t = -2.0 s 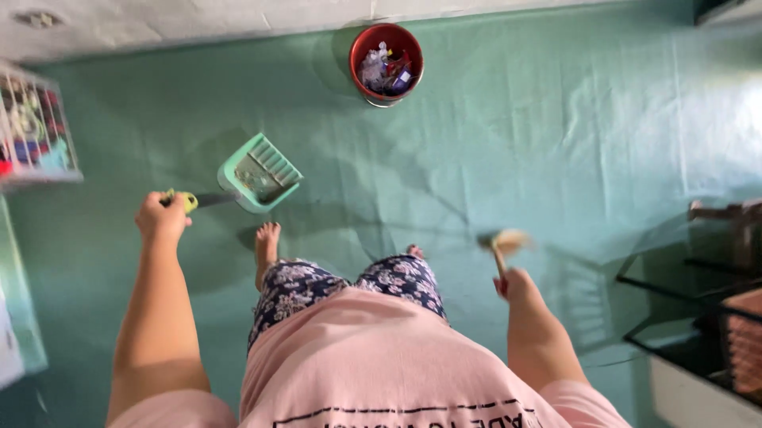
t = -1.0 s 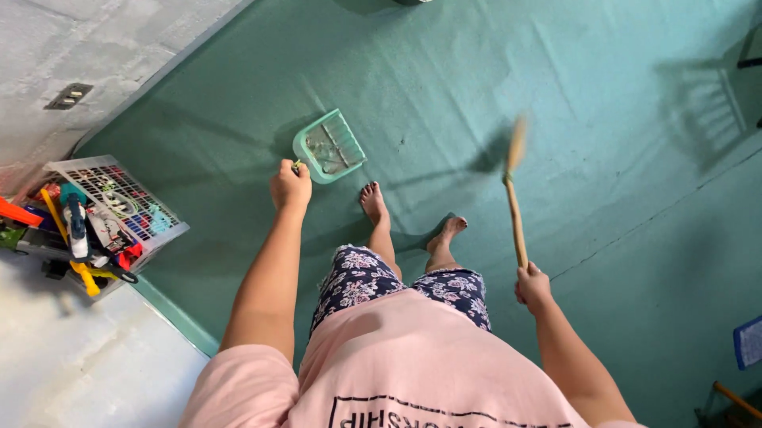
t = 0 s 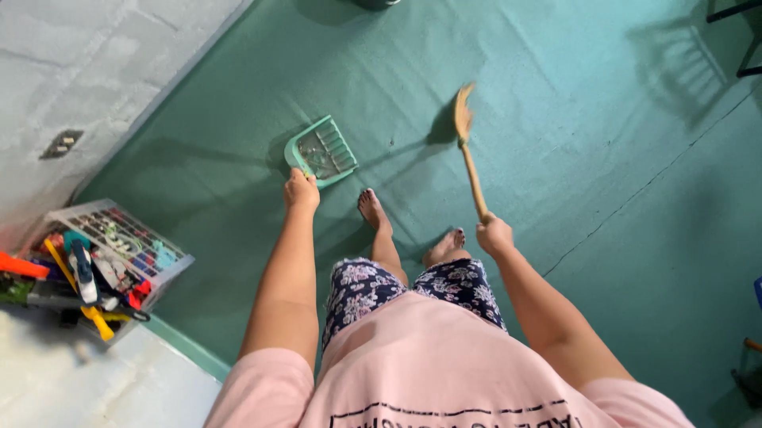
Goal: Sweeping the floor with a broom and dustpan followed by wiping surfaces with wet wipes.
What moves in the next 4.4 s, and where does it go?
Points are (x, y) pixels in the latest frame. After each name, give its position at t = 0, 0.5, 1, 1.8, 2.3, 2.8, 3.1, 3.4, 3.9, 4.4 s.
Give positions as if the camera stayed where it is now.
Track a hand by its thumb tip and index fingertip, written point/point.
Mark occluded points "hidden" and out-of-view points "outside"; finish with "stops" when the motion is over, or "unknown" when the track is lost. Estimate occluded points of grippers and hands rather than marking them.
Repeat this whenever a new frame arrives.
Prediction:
straw broom with wooden handle: (466, 152) (388, 153) (598, 321) (557, 247) (640, 362) (647, 241) (666, 219) (729, 219) (690, 204) (677, 384)
green long-handled dustpan: (319, 155) (336, 159) (456, 171) (542, 221) (625, 196) (670, 158) (675, 153) (671, 148) (673, 156) (746, 210)
left hand: (313, 174)/(302, 174) (309, 175)/(300, 175) (414, 194)/(405, 180) (525, 210)/(516, 201) (597, 186)/(586, 176) (659, 144)/(648, 135) (669, 139)/(657, 129) (661, 144)/(648, 129) (665, 149)/(648, 143) (753, 180)/(736, 175)
right hand: (478, 223)/(482, 217) (468, 248)/(468, 231) (565, 354)/(564, 358) (539, 351)/(542, 341) (605, 374)/(601, 376) (610, 277)/(606, 277) (629, 294)/(628, 292) (686, 271)/(687, 270) (693, 291)/(690, 282) (633, 392)/(627, 393)

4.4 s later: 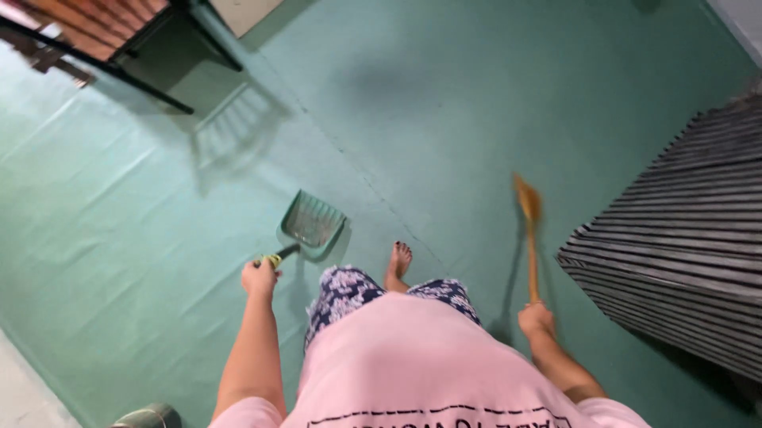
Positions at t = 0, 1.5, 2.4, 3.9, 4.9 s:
straw broom with wooden handle: (531, 229) (568, 148) (486, 41) outside outside
green long-handled dustpan: (310, 227) (411, 67) (439, 64) (573, 7) outside
left hand: (268, 257)/(267, 262) (368, 78)/(357, 83) (410, 97)/(399, 106) (544, 28)/(534, 40) outside/(554, 1)
right hand: (526, 303)/(532, 300) (556, 190)/(553, 195) (525, 84)/(522, 87) (676, 40)/(676, 42) (689, 24)/(688, 30)

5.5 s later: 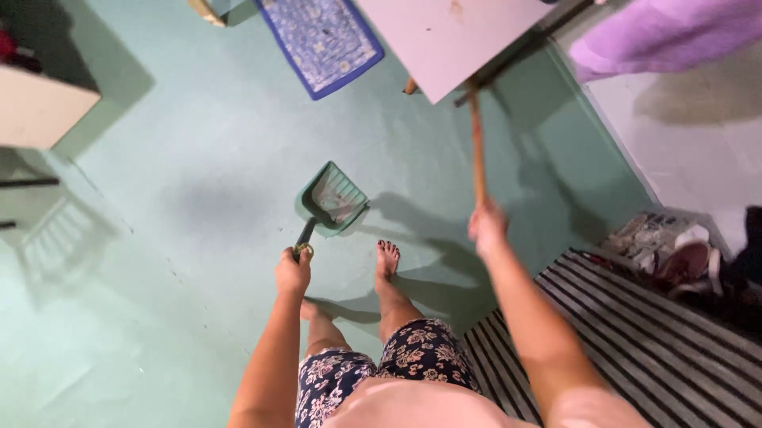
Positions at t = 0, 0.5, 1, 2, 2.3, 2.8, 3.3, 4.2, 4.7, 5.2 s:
straw broom with wooden handle: (477, 131) (426, 136) (318, 233) (262, 278) (361, 243) (219, 276) (137, 228) (95, 255) (116, 221) (47, 330)
green long-handled dustpan: (332, 201) (300, 230) (232, 316) (187, 338) (177, 365) (157, 425) (118, 389) (79, 321) (88, 327) (94, 365)
left hand: (305, 248)/(290, 248) (246, 320)/(242, 318) (204, 370)/(203, 375) (179, 370)/(179, 375) outside outside outside (90, 335)/(104, 345) (102, 334)/(113, 343) (115, 413)/(131, 405)
right hand: (483, 200)/(478, 205) (444, 207)/(452, 201) (408, 288)/(410, 282) (363, 329)/(361, 308) (407, 282)/(409, 284) (257, 297)/(261, 299) (210, 263)/(219, 264) (146, 222)/(145, 211) (166, 212)/(172, 202) (87, 271)/(96, 261)

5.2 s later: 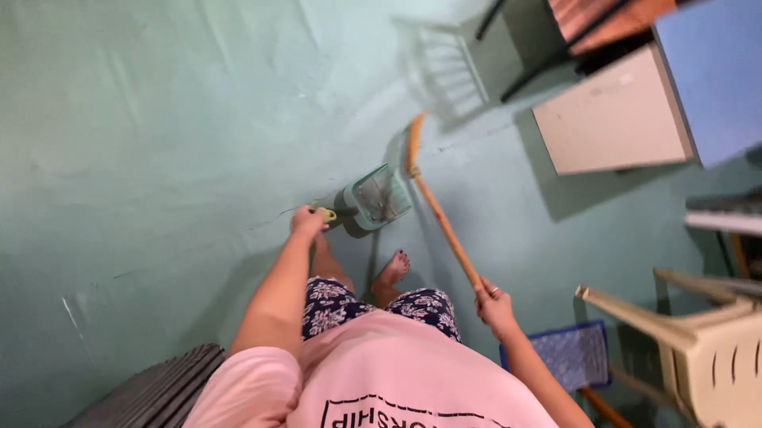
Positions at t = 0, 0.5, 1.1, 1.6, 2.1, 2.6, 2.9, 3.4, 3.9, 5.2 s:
straw broom with wooden handle: (423, 188) (388, 128) (298, 61) outside outside outside outside outside outside outside
green long-handled dustpan: (373, 200) (271, 173) (131, 99) outside outside outside outside outside outside outside
left hand: (323, 210)/(321, 215) (209, 216)/(213, 218) (100, 110)/(114, 107) outside outside outside outside outside outside outside
right hand: (475, 286)/(475, 277) (392, 174)/(392, 177) (300, 70)/(301, 76) outside outside outside outside outside outside outside

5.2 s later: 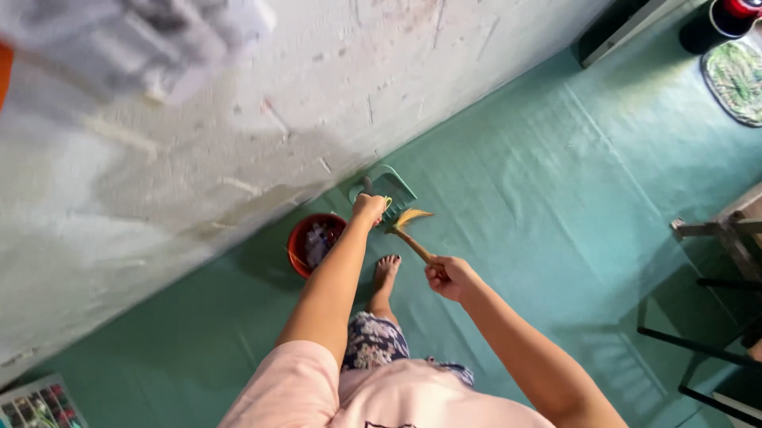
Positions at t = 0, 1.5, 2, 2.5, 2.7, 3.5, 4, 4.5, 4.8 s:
straw broom with wooden handle: (404, 234) (360, 180) stops
left hand: (381, 205)/(380, 212) (418, 178)/(416, 182) (541, 298)/(537, 296) outside outside outside outside outside outside
right hand: (432, 255)/(432, 262) (434, 172)/(425, 174) (593, 363)/(583, 351) outside outside outside outside outside outside

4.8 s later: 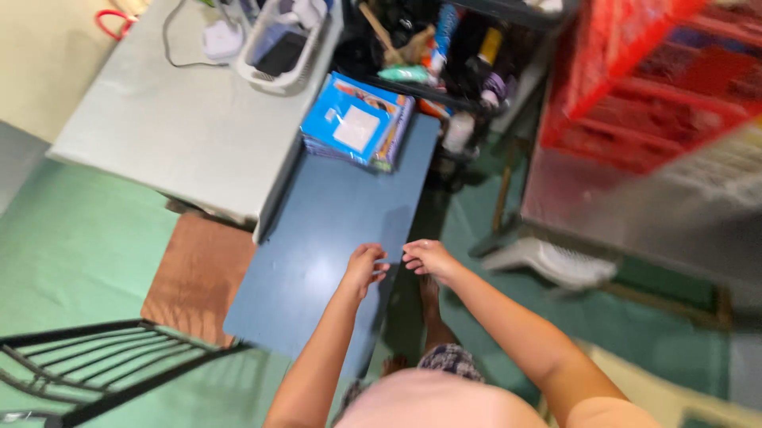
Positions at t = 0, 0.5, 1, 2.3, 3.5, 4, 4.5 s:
green wet wipes pack: (406, 75) (406, 75) (401, 90) (261, 385) (290, 368) (281, 372) (254, 383)
white wet wipe: hidden hidden hidden hidden hidden (297, 355) (281, 351)
left hand: (376, 252)/(379, 250) (365, 196)/(364, 197) (363, 210)/(363, 210) (276, 380)/(287, 343) (283, 341)/(285, 320) (270, 352)/(275, 321) (237, 364)/(247, 339)
right hand: (407, 247)/(404, 248) (418, 88)/(416, 94) (415, 97)/(411, 98) (286, 379)/(285, 376) (305, 360)/(271, 328) (297, 339)/(284, 308) (297, 325)/(295, 320)

